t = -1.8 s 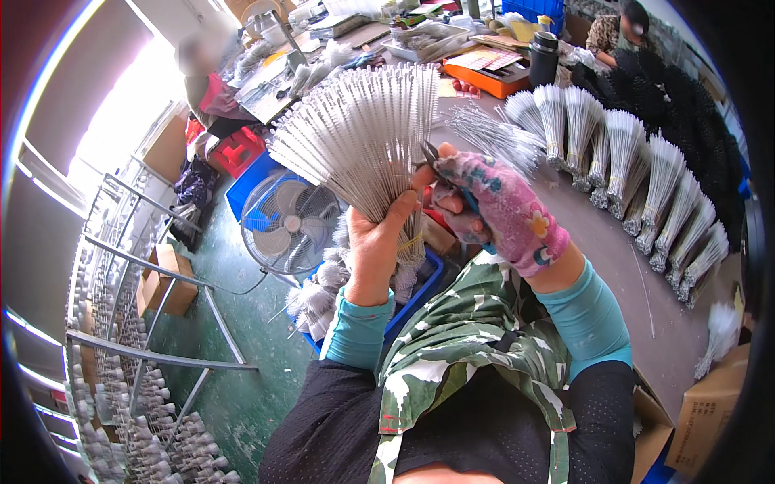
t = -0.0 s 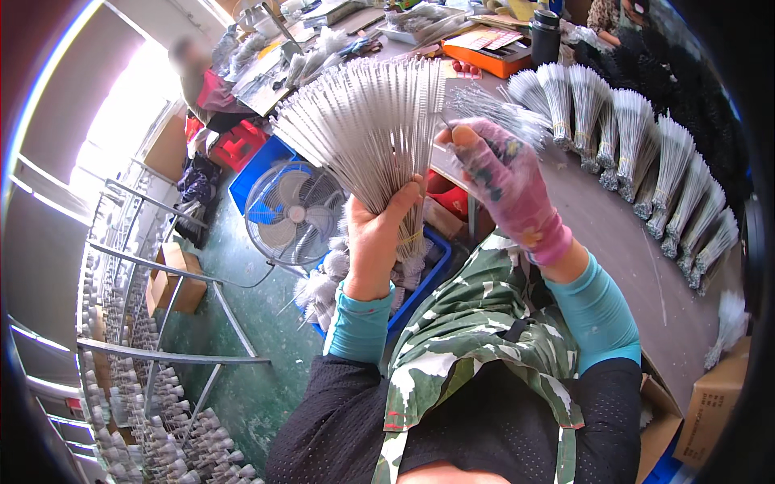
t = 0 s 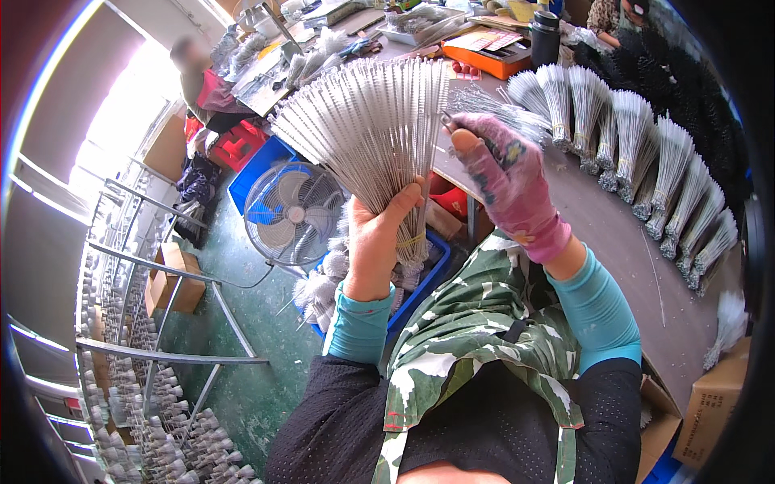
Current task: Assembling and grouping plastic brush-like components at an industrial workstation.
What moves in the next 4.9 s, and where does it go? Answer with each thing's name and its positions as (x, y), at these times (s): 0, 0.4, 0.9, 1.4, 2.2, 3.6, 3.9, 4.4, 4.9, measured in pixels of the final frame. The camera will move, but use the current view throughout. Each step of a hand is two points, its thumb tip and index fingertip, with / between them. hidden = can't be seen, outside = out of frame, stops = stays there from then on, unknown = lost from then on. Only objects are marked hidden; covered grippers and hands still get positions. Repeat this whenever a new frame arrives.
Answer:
banded bundle of white wire brushes: (379, 151) (415, 157) (424, 161) (400, 149) (414, 158) (420, 148) (420, 151) (445, 154) (428, 155)
small blue-handled snips: (453, 127) (457, 133) (461, 139) (517, 139) hidden hidden (496, 136) hidden hidden
left hand: (415, 188)/(411, 174) (439, 199)/(442, 172) (441, 212)/(452, 175) (431, 191)/(432, 174) (441, 201)/(446, 167) (441, 185)/(434, 170) (449, 184)/(447, 171) (463, 194)/(463, 172) (437, 181)/(438, 163)
right hand: (462, 136)/(448, 134) (457, 150)/(459, 115) (464, 155)/(462, 120) (504, 135)/(490, 128) (448, 169)/(443, 144) (469, 158)/(483, 148) (495, 147)/(496, 136) (453, 171)/(458, 150) (469, 164)/(474, 157)

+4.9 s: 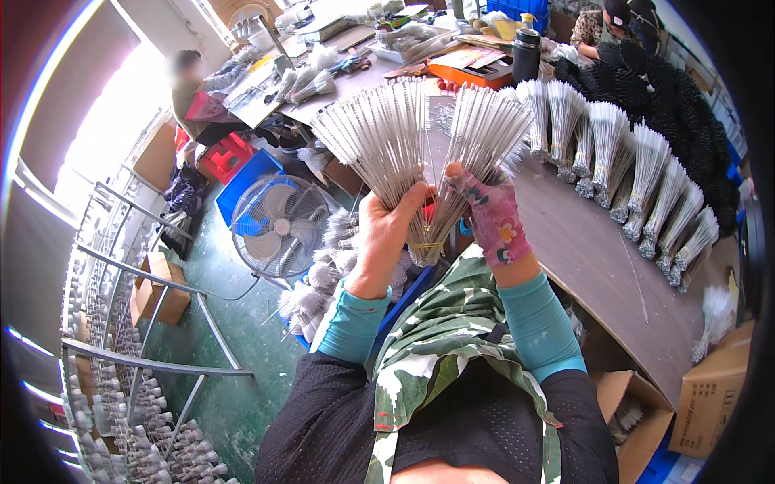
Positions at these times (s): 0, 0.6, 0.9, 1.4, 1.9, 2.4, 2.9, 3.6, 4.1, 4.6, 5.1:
banded bundle of white wire brushes: (412, 163) (430, 152) (441, 153) (481, 155) (529, 160) (581, 238) (641, 304) (622, 424) hidden hidden hidden
left hand: (420, 186)/(421, 170) (426, 182)/(432, 173) (435, 187)/(442, 181) (462, 188)/(476, 179) (500, 212)/(506, 199) (542, 293)/(570, 249) (560, 313)/(590, 267) (533, 323)/(556, 312) (532, 340)/(547, 325) (525, 340)/(540, 322) (512, 321)/(525, 302)
right hand: (450, 171)/(455, 165) (456, 156)/(469, 142) (461, 170)/(468, 152) (498, 161)/(507, 147) (513, 177)/(518, 170) (550, 246)/(570, 247) (616, 316)/(629, 307) (625, 434)/(632, 418) (602, 407)/(607, 398) (616, 399)/(619, 396) (650, 378)/(649, 374)

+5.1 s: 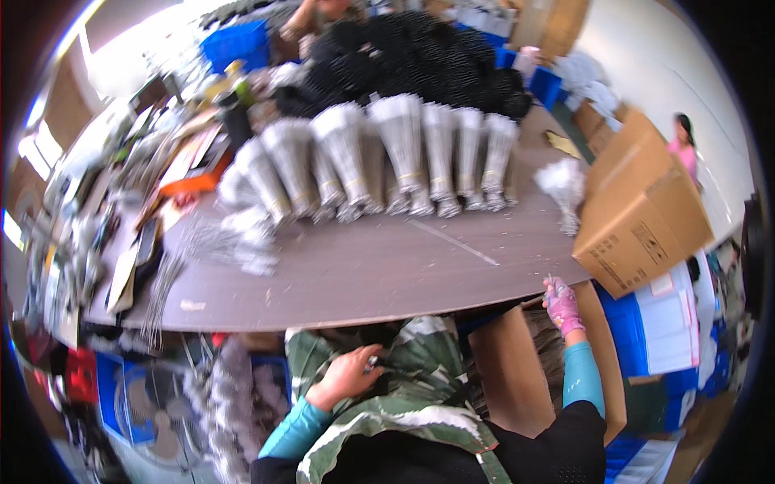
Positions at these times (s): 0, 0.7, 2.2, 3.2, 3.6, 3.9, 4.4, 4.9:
banded bundle of white wire brushes: (265, 181) (265, 181) (251, 171) (363, 306) (363, 327) (373, 332) (371, 335) (366, 335)
small blue-handled snips: hidden (392, 283) (373, 297) (410, 288) (401, 321) (413, 324) (434, 332) (416, 325)
left hand: (382, 371)/(379, 346) (311, 362)/(304, 344) (258, 183)/(253, 176) (375, 351)/(356, 312) (384, 347)/(362, 325) (386, 345)/(379, 328) (391, 353)/(387, 336) (390, 365)/(383, 340)
right hand: (548, 289)/(545, 286) (390, 288)/(383, 278) (372, 306)/(370, 287) (391, 291)/(388, 265) (376, 350)/(384, 300) (396, 347)/(397, 304) (438, 304)/(411, 334) (414, 313)/(408, 334)

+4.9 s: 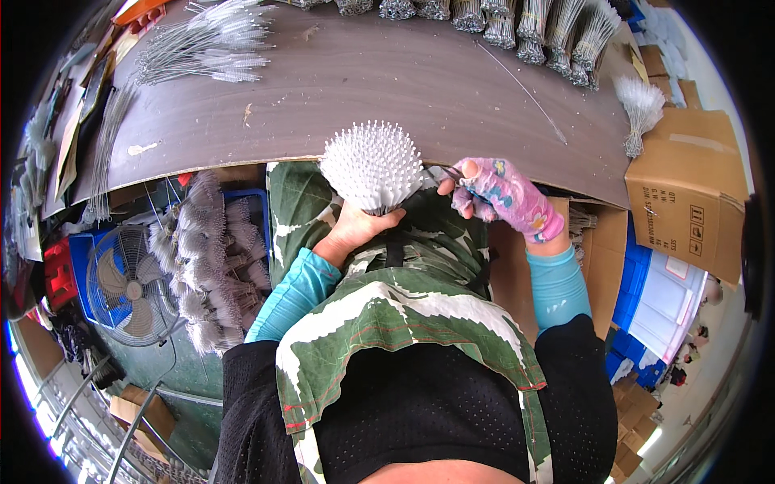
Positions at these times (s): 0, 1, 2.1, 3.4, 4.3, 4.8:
banded bundle of white wire brushes: (373, 173) (381, 175) (408, 161) (381, 148) (355, 141) (350, 140)
small blue-handled snips: (464, 181) (460, 167) (495, 138) (163, 67) hidden hidden
single thin wire brush: hidden hidden (446, 153) hidden (126, 177) (137, 163)
left hand: (400, 218)/(393, 183) (404, 223)/(403, 206) (434, 196)/(426, 196) (400, 192)/(387, 164) (383, 215)/(366, 171) (130, 172)/(131, 164)
right hand: (469, 164)/(445, 189) (431, 183)/(422, 164) (466, 136)/(456, 130) (141, 68)/(141, 77) (348, 156)/(355, 116) (350, 154)/(355, 117)

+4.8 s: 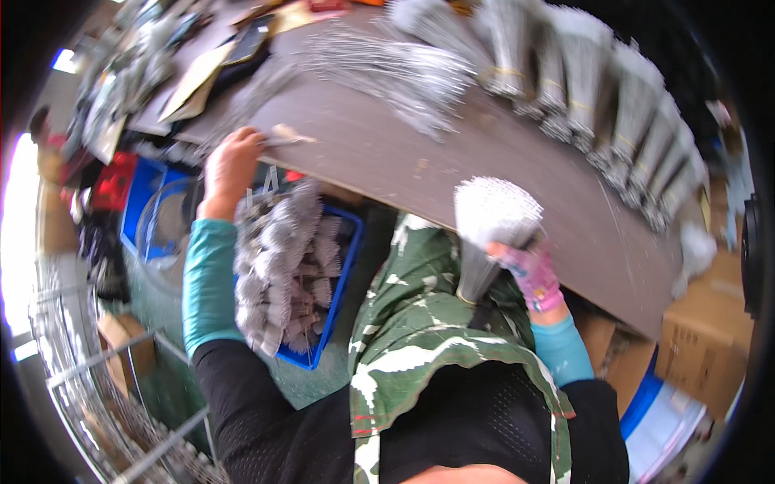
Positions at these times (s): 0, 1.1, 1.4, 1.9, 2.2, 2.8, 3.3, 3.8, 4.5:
banded bundle of white wire brushes: (490, 232) (499, 246) (501, 254) (486, 252) (492, 261) (485, 274) (480, 275) (486, 281) (488, 277)
small blue-handled snips: hidden (537, 283) (532, 297) (565, 261) (566, 259) (555, 281) (551, 287) (572, 282) (558, 286)
single thin wire brush: (269, 142) (260, 126) stops
left hand: (258, 146)/(260, 138) (492, 298)/(495, 261) (509, 288)/(515, 265) (502, 286)/(505, 262) (501, 278)/(513, 259) (494, 281)/(504, 257) (489, 283)/(498, 258) (468, 258)/(486, 253) (495, 283)/(504, 260)
right hand: (491, 246)/(497, 212) (486, 285)/(528, 232) (488, 292)/(539, 247) (548, 251)/(546, 245) (554, 257)/(545, 247) (544, 288)/(545, 270) (540, 295)/(539, 282) (581, 275)/(560, 285) (542, 286)/(543, 276)

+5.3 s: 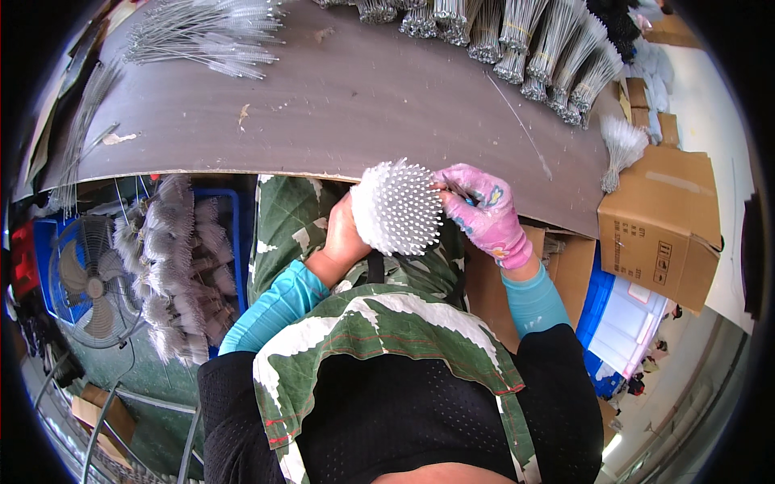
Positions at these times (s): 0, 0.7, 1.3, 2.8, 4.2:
banded bundle of white wire brushes: (396, 209) (375, 189) (381, 189) (401, 182) (457, 222)
small blue-handled snips: (464, 196) (431, 42) (371, 44) (471, 38) (524, 184)
single thin wire brush: hidden outside hidden (298, 50) (464, 178)
left hand: (392, 216)/(387, 191) (376, 202)/(376, 183) (376, 198)/(370, 174) (416, 235)/(383, 186) (467, 185)/(465, 176)
right hand: (445, 194)/(441, 181) outside outside/(338, 3) (437, 15)/(433, 8) (493, 181)/(492, 170)

